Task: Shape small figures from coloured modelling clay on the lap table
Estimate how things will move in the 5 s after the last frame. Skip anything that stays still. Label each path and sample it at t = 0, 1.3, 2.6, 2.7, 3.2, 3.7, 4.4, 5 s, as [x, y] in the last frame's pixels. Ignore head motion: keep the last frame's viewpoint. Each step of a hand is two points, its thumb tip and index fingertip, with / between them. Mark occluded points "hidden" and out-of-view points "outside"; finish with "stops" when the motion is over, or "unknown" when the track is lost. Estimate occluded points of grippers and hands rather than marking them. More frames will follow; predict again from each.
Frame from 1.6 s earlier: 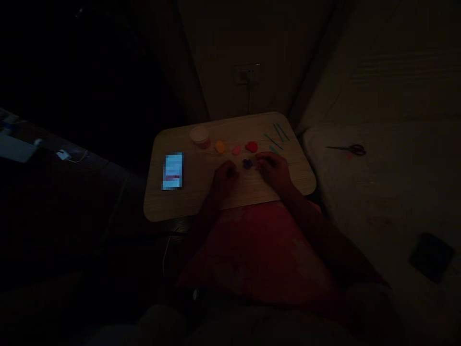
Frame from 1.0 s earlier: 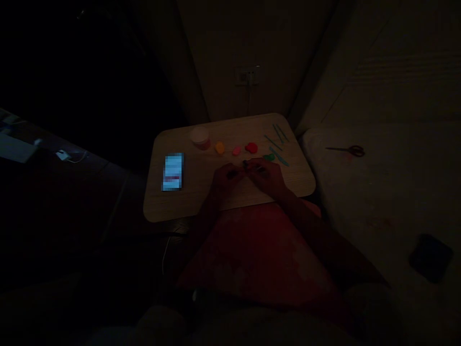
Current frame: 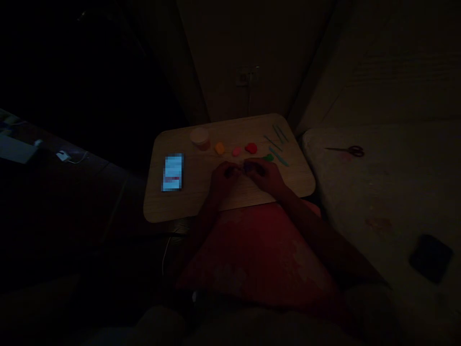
dark blue clay lump: [247, 166] hidden [255, 161] [255, 161] [252, 162] [251, 164] stops
left hand: [239, 172]/[239, 169] [241, 173]/[239, 173] [235, 168]/[237, 169] [235, 168]/[238, 169] [233, 168]/[237, 162] [236, 168]/[239, 161] [239, 170]/[236, 176] [241, 171]/[232, 177]
right hand: [247, 172]/[244, 163] [246, 178]/[241, 170] [259, 160]/[253, 161] [256, 164]/[253, 158] [251, 168]/[251, 156] [249, 168]/[253, 158] [250, 169]/[251, 166] [253, 148]/[253, 141]

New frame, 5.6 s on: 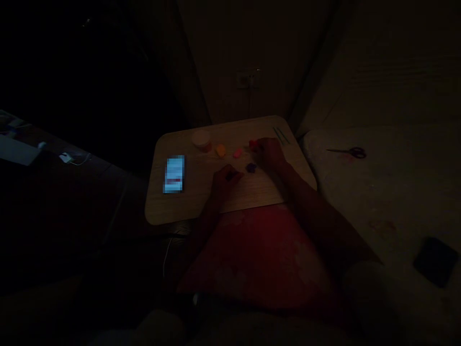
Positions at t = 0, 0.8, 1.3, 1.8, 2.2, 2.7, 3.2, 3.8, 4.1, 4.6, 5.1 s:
left hand: [242, 174]/[234, 179] [241, 173]/[234, 178] [238, 170]/[240, 175] [240, 173]/[240, 178] [237, 169]/[240, 177] [238, 170]/[239, 180] [244, 176]/[243, 168] [244, 176]/[243, 175] [242, 175]/[241, 177] [238, 170]/[238, 180] [238, 171]/[238, 180]
right hand: [247, 146]/[254, 154] [258, 138]/[255, 146] [254, 146]/[250, 141] [257, 149]/[252, 144] [238, 180]/[238, 169] [246, 176]/[240, 176] [245, 174]/[246, 180] [244, 174]/[247, 185] [238, 184]/[242, 174] [243, 176]/[239, 177] [245, 175]/[238, 174]

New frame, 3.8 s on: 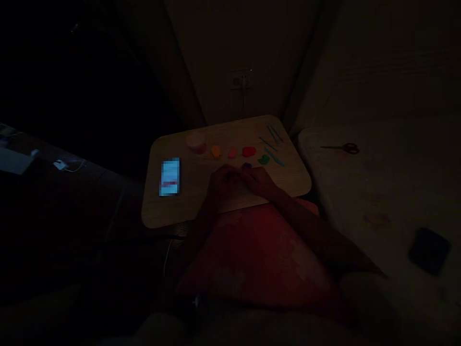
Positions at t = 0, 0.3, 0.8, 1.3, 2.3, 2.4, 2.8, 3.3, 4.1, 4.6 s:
right hand: [240, 174]/[243, 184] [234, 184]/[238, 174] [238, 176]/[235, 177] [241, 175]/[234, 174] [244, 169]/[237, 164] [243, 170]/[236, 162] [241, 173]/[238, 171] [245, 168]/[245, 179] [241, 172]/[237, 172] [242, 171]/[242, 175]

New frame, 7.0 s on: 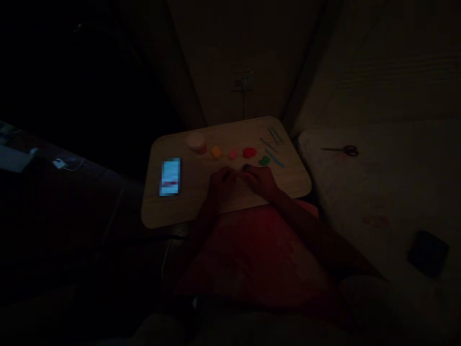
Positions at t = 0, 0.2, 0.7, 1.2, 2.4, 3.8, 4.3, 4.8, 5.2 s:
left hand: [235, 173]/[235, 178] [235, 172]/[235, 178] [243, 177]/[240, 169] [238, 174]/[236, 178] [234, 171]/[234, 176] [236, 172]/[237, 171] [238, 176]/[238, 181] [235, 172]/[236, 173] [233, 173]/[236, 167]
right hand: [240, 173]/[244, 179] [244, 170]/[237, 170] [241, 173]/[241, 173] [240, 176]/[243, 180] [242, 174]/[243, 166] [242, 174]/[240, 169] [240, 178]/[239, 177] [250, 168]/[246, 168] [246, 169]/[243, 170]

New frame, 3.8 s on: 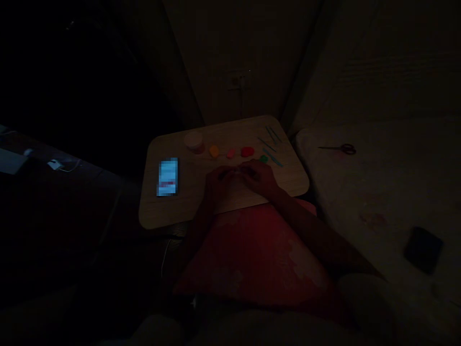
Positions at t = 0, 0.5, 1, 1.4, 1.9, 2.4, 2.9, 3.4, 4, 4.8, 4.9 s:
left hand: [234, 172]/[235, 170] [236, 175]/[237, 180] [233, 172]/[234, 172] [231, 173]/[234, 167] [238, 176]/[232, 179] [226, 168]/[230, 162] [234, 172]/[231, 180] [232, 171]/[232, 167] [234, 174]/[232, 180] stops
right hand: [240, 174]/[238, 169] [238, 177]/[237, 177] [248, 167]/[244, 167] [244, 169]/[241, 169] [241, 172]/[246, 173] [247, 166]/[241, 164] [243, 169]/[246, 172] [246, 168]/[241, 161] [241, 172]/[247, 172] stops

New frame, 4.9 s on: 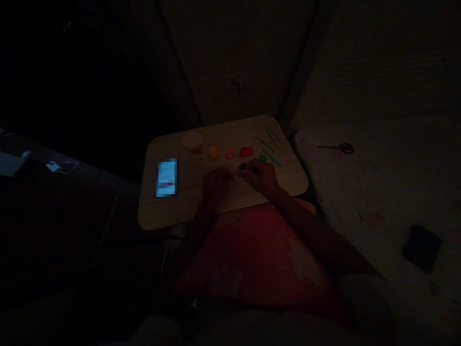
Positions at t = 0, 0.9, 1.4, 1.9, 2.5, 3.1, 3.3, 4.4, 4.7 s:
left hand: [227, 170]/[232, 178] [230, 171]/[231, 178] [232, 171]/[230, 163] [229, 170]/[232, 173] [228, 168]/[227, 174] [232, 172]/[231, 168] [231, 171]/[229, 179] [229, 173]/[231, 170] [232, 174]/[229, 172]
right hand: [241, 172]/[244, 172] [243, 169]/[242, 169] [246, 165]/[245, 167] [247, 164]/[246, 166] [256, 163]/[249, 165] [255, 165]/[248, 165] [256, 167]/[248, 166] [239, 173]/[245, 165] [242, 170]/[243, 162]

